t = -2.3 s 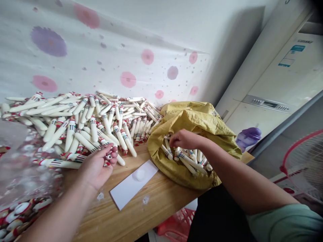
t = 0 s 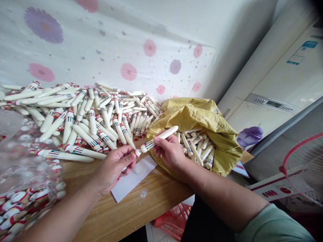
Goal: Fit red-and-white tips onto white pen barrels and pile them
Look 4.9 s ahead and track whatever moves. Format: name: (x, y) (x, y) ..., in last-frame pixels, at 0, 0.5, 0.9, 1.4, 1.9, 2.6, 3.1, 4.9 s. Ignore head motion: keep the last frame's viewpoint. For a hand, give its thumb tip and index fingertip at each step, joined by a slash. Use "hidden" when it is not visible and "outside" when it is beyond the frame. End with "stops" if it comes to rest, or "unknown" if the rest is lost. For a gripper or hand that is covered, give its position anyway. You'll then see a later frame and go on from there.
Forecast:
white pen barrel: (159, 138) (150, 136) (85, 76) hidden hidden hidden hidden hidden
white pen barrel: hidden hidden hidden hidden hidden (151, 153) (162, 142) hidden
red-and-white pen tip: (137, 153) (131, 152) (61, 83) hidden hidden hidden hidden hidden
red-and-white pen tip: hidden hidden hidden hidden (121, 144) (131, 150) (138, 158) hidden
left hand: (141, 154)/(133, 161) (137, 152)/(132, 156) (119, 149)/(113, 147) (127, 142)/(123, 146) (129, 142)/(127, 145) (136, 152)/(129, 162) (140, 160)/(131, 170) unknown
right hand: (154, 139)/(157, 142) (140, 137)/(145, 142) (78, 78)/(88, 81) (175, 141)/(169, 145) (184, 147)/(177, 146) (144, 163)/(143, 167) (157, 143)/(160, 143) (115, 110)/(111, 106)

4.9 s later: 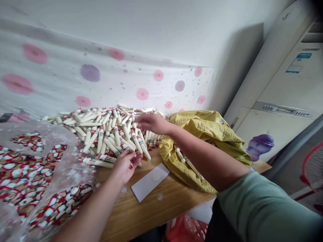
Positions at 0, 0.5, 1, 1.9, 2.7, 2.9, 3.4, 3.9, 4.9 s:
white pen barrel: hidden hidden (180, 142) (175, 146) (169, 144) (169, 143) (158, 137) hidden hidden
red-and-white pen tip: hidden (140, 153) (146, 156) (155, 161) (149, 157) (150, 157) (145, 154) hidden hidden
right hand: (138, 126)/(135, 123) (182, 156)/(177, 157) (180, 151)/(175, 145) (170, 143)/(172, 145) (164, 139)/(169, 144) (163, 139)/(167, 144) (152, 136)/(157, 140) (122, 84)/(127, 86) (188, 160)/(183, 161)

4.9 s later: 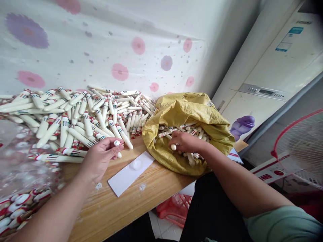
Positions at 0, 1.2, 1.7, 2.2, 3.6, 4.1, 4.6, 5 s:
white pen barrel: (175, 146) (152, 139) (139, 134) (38, 78) hidden hidden hidden hidden
white pen barrel: hidden hidden hidden hidden hidden hidden (200, 121) (158, 131)
white pen barrel: hidden hidden hidden hidden hidden hidden (205, 116) (168, 128)
red-and-white pen tip: (117, 143) (134, 157) (127, 153) (17, 65) hidden hidden hidden hidden
left hand: (127, 145)/(123, 142) (138, 161)/(131, 164) (135, 156)/(130, 159) (119, 142)/(119, 146) unknown
right hand: (173, 147)/(168, 148) (147, 139)/(152, 141) (132, 138)/(138, 140) (85, 58)/(95, 61) (159, 140)/(160, 137) (191, 135)/(175, 133) (197, 123)/(190, 129) (156, 130)/(158, 132)

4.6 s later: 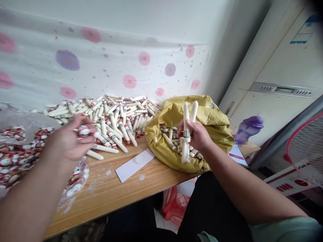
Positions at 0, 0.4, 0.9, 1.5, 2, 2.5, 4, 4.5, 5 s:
white pen barrel: (186, 121) (154, 130) (146, 142) (147, 139) (150, 130) (150, 133) (93, 95) hidden hidden
white pen barrel: (193, 117) (163, 127) (149, 137) (155, 131) (162, 126) (160, 133) (124, 82) (174, 127) (147, 147)
red-and-white pen tip: hidden hidden hidden (125, 136) (137, 143) (136, 144) (81, 88) hidden hidden
left hand: (92, 120)/(94, 121) (112, 126)/(116, 127) (131, 136)/(131, 136) (130, 137)/(128, 138) (138, 146)/(137, 148) (138, 146)/(137, 150) (127, 141)/(128, 144) (131, 154)/(139, 149) (132, 144)/(131, 145)
right hand: (185, 122)/(182, 129) (151, 129)/(155, 131) (141, 144)/(145, 144) (145, 135)/(149, 138) (151, 125)/(153, 131) (145, 133)/(149, 136) (115, 87)/(119, 90) (167, 124)/(167, 131) (138, 152)/(142, 152)

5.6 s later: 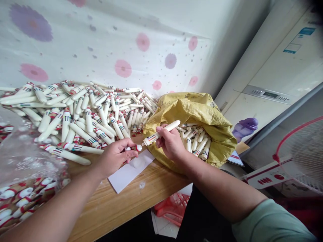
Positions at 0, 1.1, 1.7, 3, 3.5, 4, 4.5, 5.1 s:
white pen barrel: (162, 132) (137, 109) hidden hidden hidden hidden hidden hidden
red-and-white pen tip: (138, 148) (125, 128) hidden hidden hidden hidden hidden hidden
red-and-white pen tip: hidden hidden hidden (139, 153) (139, 155) (143, 145) hidden hidden
red-and-white pen tip: hidden hidden hidden hidden hidden hidden (107, 149) (116, 144)
left hand: (140, 152)/(137, 151) (123, 135)/(120, 134) (125, 134)/(121, 137) (142, 156)/(137, 157) (142, 157)/(135, 160) (140, 150)/(138, 148) (116, 139)/(110, 136) (129, 137)/(129, 141)
right hand: (156, 127)/(160, 133) (123, 100)/(133, 106) (168, 140)/(168, 138) (156, 127)/(159, 135) (146, 138)/(153, 141) (161, 119)/(166, 121) (159, 125)/(156, 128) (168, 132)/(167, 131)

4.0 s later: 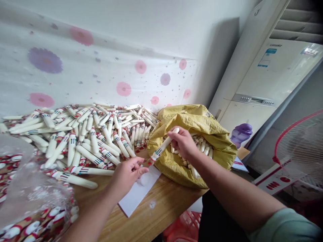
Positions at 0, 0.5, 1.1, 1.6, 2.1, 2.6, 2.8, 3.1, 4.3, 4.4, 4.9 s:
white pen barrel: hidden hidden (176, 141) (151, 164) (165, 147) (161, 151) (160, 155) (157, 152) (158, 144) (138, 112) hidden
red-and-white pen tip: hidden (115, 169) (124, 162) (131, 157) (140, 164) (146, 168) (145, 171) (147, 172) (143, 157) hidden hidden
left hand: (148, 166)/(145, 164) (124, 157)/(117, 155) (137, 154)/(136, 158) (140, 157)/(137, 157) (147, 166)/(144, 164) (150, 170)/(141, 176) (150, 172)/(141, 179) (153, 173)/(146, 179) (144, 159)/(140, 165) (134, 157)/(130, 156) (136, 163)/(140, 163)
right hand: (165, 134)/(170, 136) (163, 140)/(161, 143) (172, 145)/(171, 144) (145, 166)/(150, 167) (167, 134)/(170, 142) (161, 143)/(164, 150) (156, 150)/(160, 156) (150, 149)/(157, 154) (159, 130)/(164, 133) (140, 106)/(142, 111) (168, 147)/(163, 150)

